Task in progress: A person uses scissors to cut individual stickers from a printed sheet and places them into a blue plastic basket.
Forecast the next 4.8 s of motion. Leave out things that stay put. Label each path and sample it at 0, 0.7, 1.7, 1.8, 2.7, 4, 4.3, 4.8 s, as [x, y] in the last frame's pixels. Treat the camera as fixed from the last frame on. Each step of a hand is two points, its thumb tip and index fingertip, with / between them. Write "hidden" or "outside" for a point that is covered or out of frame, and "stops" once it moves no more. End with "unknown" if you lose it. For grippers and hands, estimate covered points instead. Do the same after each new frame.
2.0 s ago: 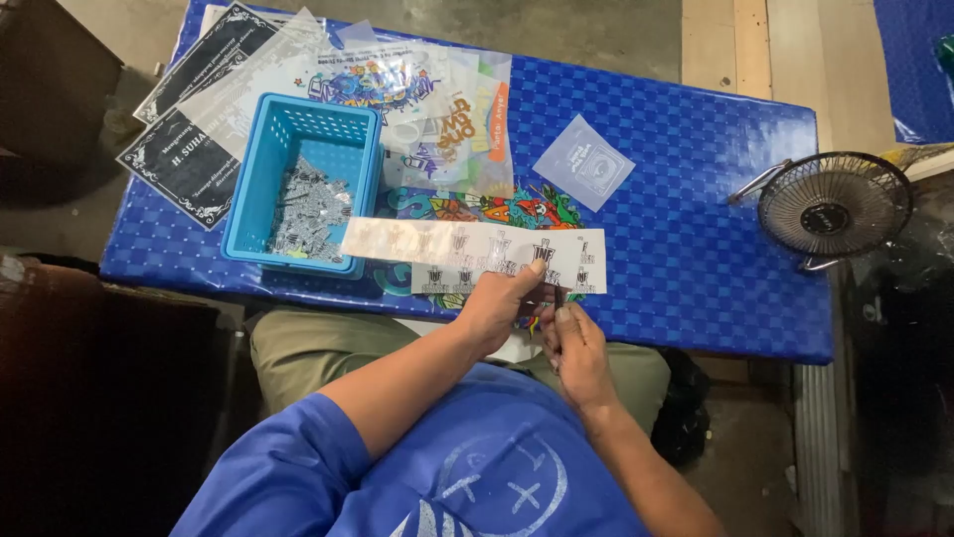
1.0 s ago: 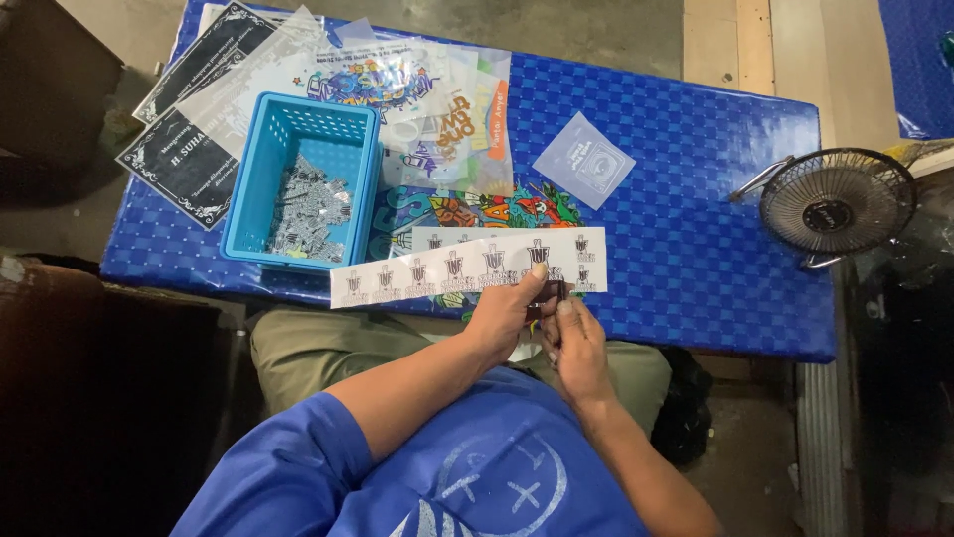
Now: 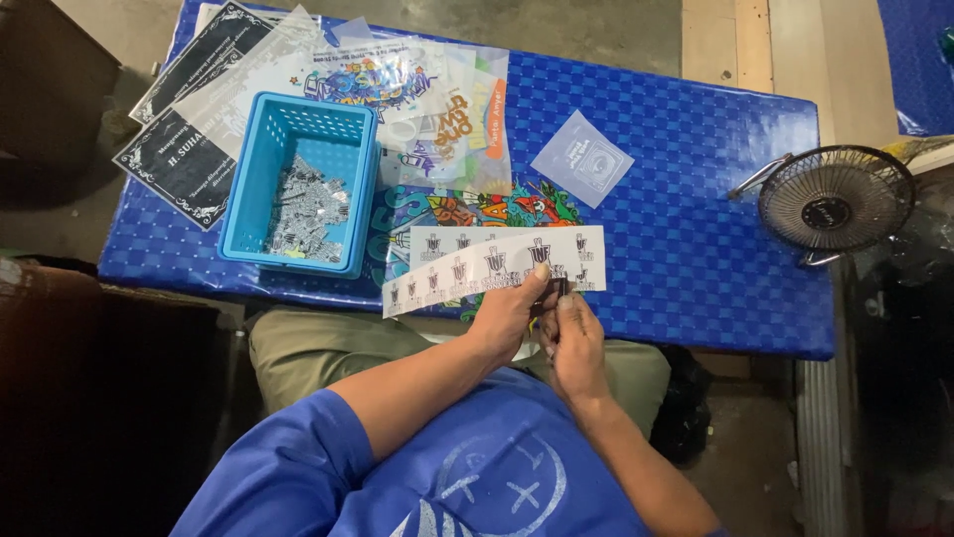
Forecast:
long printed sticker strip: [468, 272] [468, 269] [475, 263] [475, 261] [494, 231] [498, 225] stops
small red-handled scissors: [563, 295] [563, 295] [565, 297] [565, 297] [554, 304] [549, 308] stops
left hand: [558, 267]/[556, 302] [547, 272]/[556, 301] [558, 266]/[556, 298] [562, 265]/[561, 299] [542, 259]/[539, 292] [538, 267]/[529, 299] stops
right hand: [565, 296]/[542, 312] [568, 295]/[545, 315] [570, 300]/[545, 311] [570, 300]/[545, 311] [561, 308]/[538, 323] [552, 316]/[530, 327] stops

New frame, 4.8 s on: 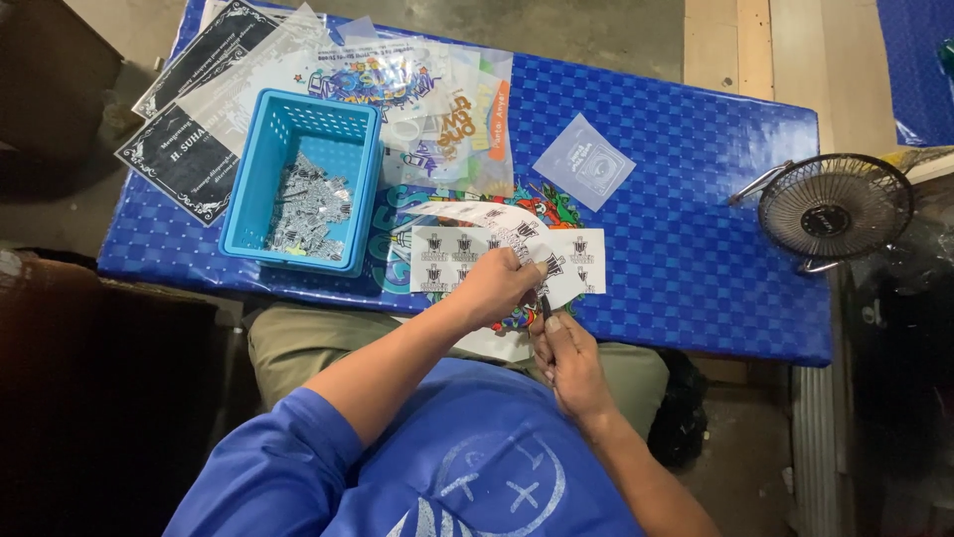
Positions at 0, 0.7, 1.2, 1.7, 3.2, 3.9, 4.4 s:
long printed sticker strip: [504, 221] [499, 232] [492, 253] [504, 227] [499, 279] stops
small red-handled scissors: [547, 310] [555, 307] [565, 303] [554, 308] [574, 300] stops
left hand: [537, 272]/[526, 297] [543, 267]/[534, 296] [559, 271]/[554, 305] [541, 267]/[533, 294] [563, 272]/[576, 312] [567, 274]/[577, 325] [564, 279]/[571, 322]
right hand: [549, 318]/[529, 331] [559, 313]/[536, 324] [569, 309]/[544, 320] [560, 316]/[536, 327] [581, 302]/[556, 312] stops

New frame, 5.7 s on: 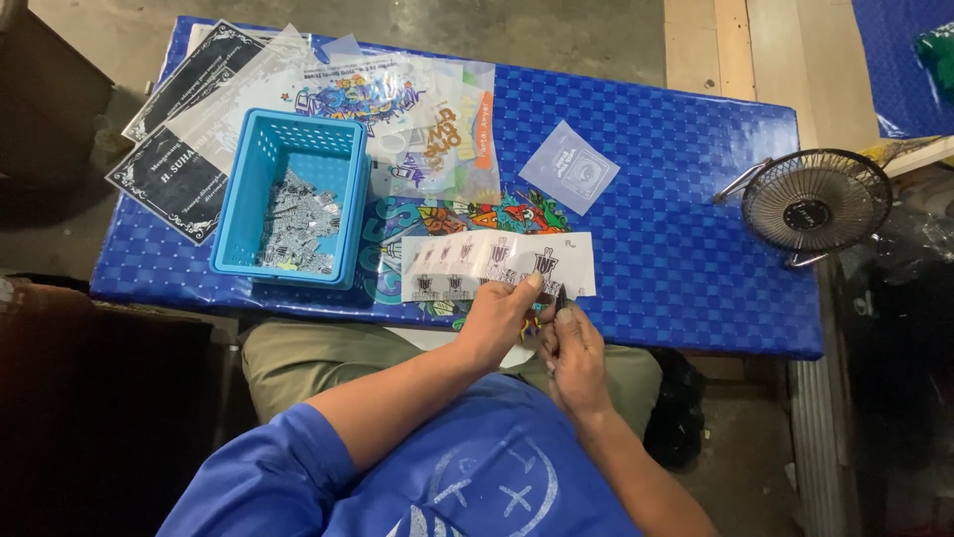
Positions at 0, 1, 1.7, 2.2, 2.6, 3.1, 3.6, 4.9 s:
long printed sticker strip: [481, 255] [489, 245] [499, 231] [501, 230] [505, 230] [504, 229] [500, 232] [489, 246]
small red-handled scissors: [560, 303] [552, 309] [542, 312] [539, 315] [536, 317] [540, 313] [539, 313] [546, 310]
left hand: [550, 274]/[537, 324] [538, 285]/[524, 313] [529, 277]/[519, 302] [527, 279]/[516, 303] [527, 278]/[512, 301] [529, 279]/[509, 306] [526, 279]/[516, 302] [533, 284]/[508, 320]
right hand: [564, 308]/[541, 319] [556, 317]/[533, 329] [547, 321]/[525, 333] [545, 320]/[522, 334] [543, 322]/[524, 339] [545, 319]/[524, 332] [544, 320]/[524, 335] [551, 313]/[531, 331]

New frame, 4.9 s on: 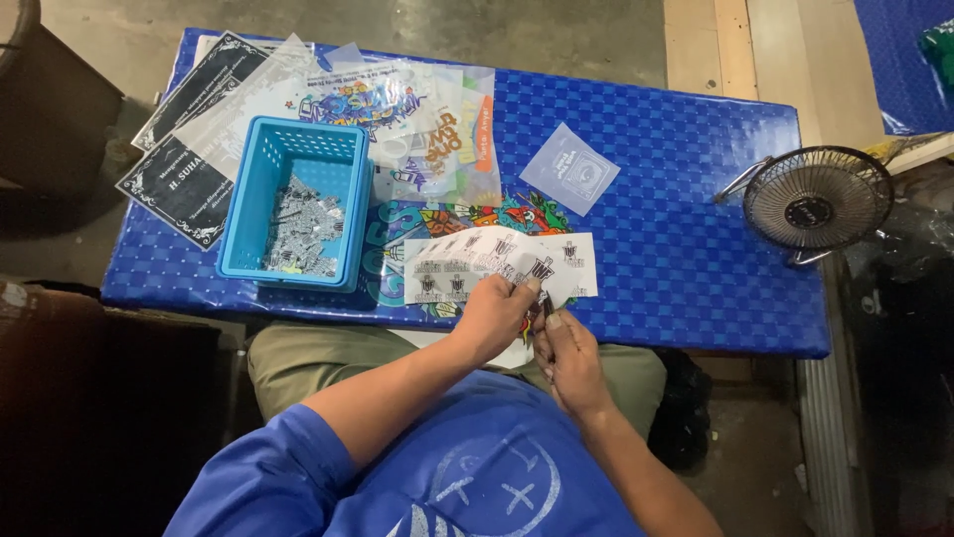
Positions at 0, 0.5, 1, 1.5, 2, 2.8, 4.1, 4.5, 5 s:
long printed sticker strip: [489, 248] [480, 257] [482, 258] [492, 240] [509, 232] [518, 232] [522, 233] stops
left hand: [533, 284]/[509, 320] [532, 285]/[520, 326] [534, 286]/[523, 328] [535, 286]/[514, 321] [534, 277]/[526, 306] [527, 277]/[525, 300] [527, 272]/[516, 294] [533, 276]/[515, 299] [532, 284]/[519, 302]

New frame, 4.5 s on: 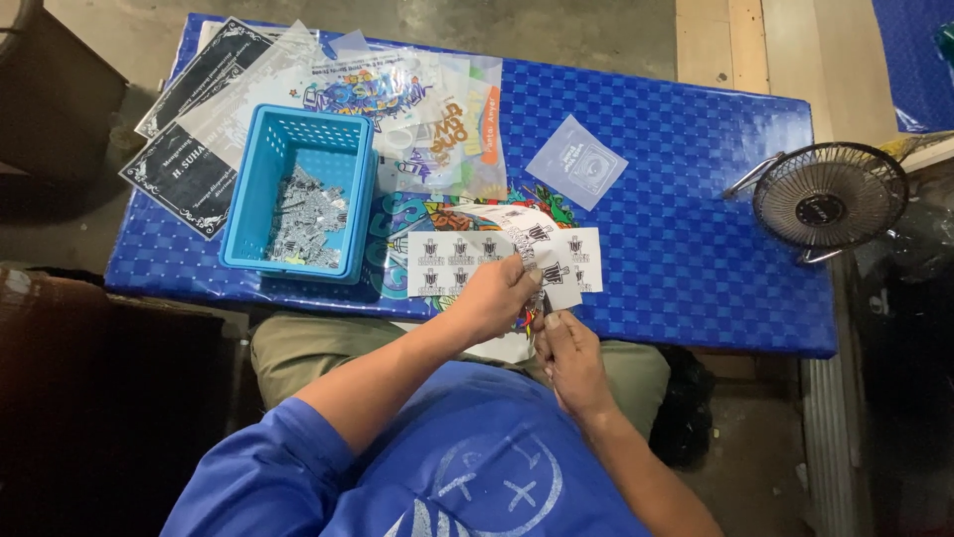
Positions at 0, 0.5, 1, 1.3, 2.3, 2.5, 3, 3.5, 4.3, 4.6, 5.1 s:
long printed sticker strip: [528, 228] [531, 231] [531, 230] [529, 229] [529, 242] [514, 232] [521, 254] [529, 286] [535, 267] [533, 279] [529, 279]
small red-handled scissors: [547, 309] [547, 310] [548, 309] [546, 309] [547, 309] [556, 330] [600, 293] [613, 289] [569, 325] [570, 331] [563, 336]
left hand: [537, 272]/[519, 295] [537, 280]/[522, 298] [538, 279]/[522, 298] [537, 280]/[520, 299] [533, 268]/[526, 287] [525, 260]/[521, 266] [531, 286]/[531, 302] [538, 294]/[531, 290] [535, 282]/[535, 277] stops
right hand: [549, 316]/[529, 331] [551, 317]/[532, 333] [549, 315]/[532, 329] [548, 314]/[531, 330] [555, 316]/[534, 328] [566, 312]/[535, 321] [570, 292]/[578, 289] [586, 285]/[589, 277] [579, 310]/[546, 305] [580, 315]/[540, 317] [570, 320]/[536, 325]

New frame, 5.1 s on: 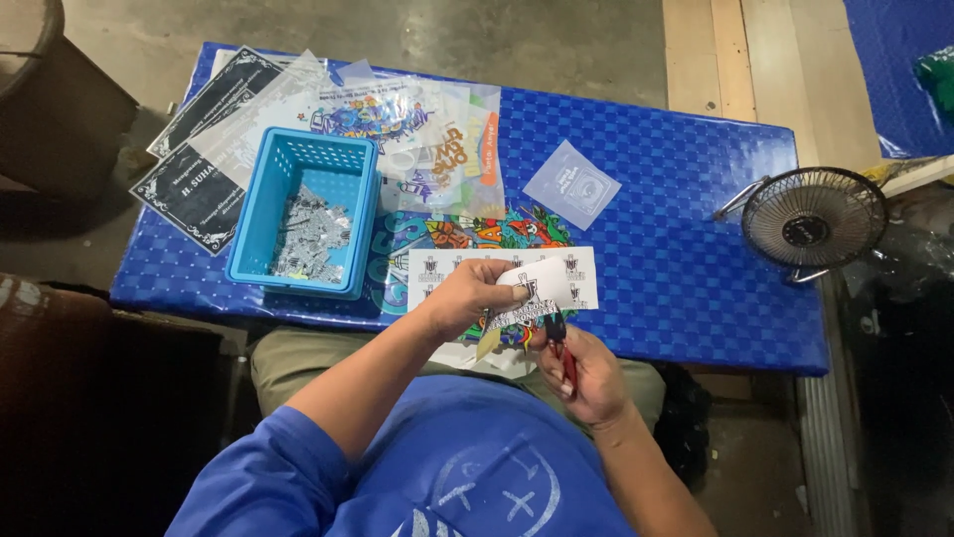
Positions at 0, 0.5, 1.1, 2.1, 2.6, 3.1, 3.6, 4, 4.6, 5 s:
long printed sticker strip: [528, 291] [532, 298] [530, 295] [521, 295] [527, 296] [525, 295] [530, 301] [529, 300] [532, 318] [518, 286]
left hand: [528, 294]/[528, 292] [531, 310]/[533, 303] [537, 298]/[536, 294] [530, 309]/[529, 305] [534, 304]/[532, 299] [531, 307]/[531, 302] [532, 309]/[535, 305] [531, 307]/[535, 304] [520, 323]/[537, 303] [516, 282]/[490, 259]
right hand: [568, 333]/[534, 337] [556, 331]/[533, 343] [554, 327]/[531, 333] [550, 330]/[528, 344] [557, 333]/[532, 349] [553, 331]/[532, 342] [558, 339]/[535, 355] [556, 334]/[535, 348] [553, 349]/[542, 367] [559, 331]/[538, 344]

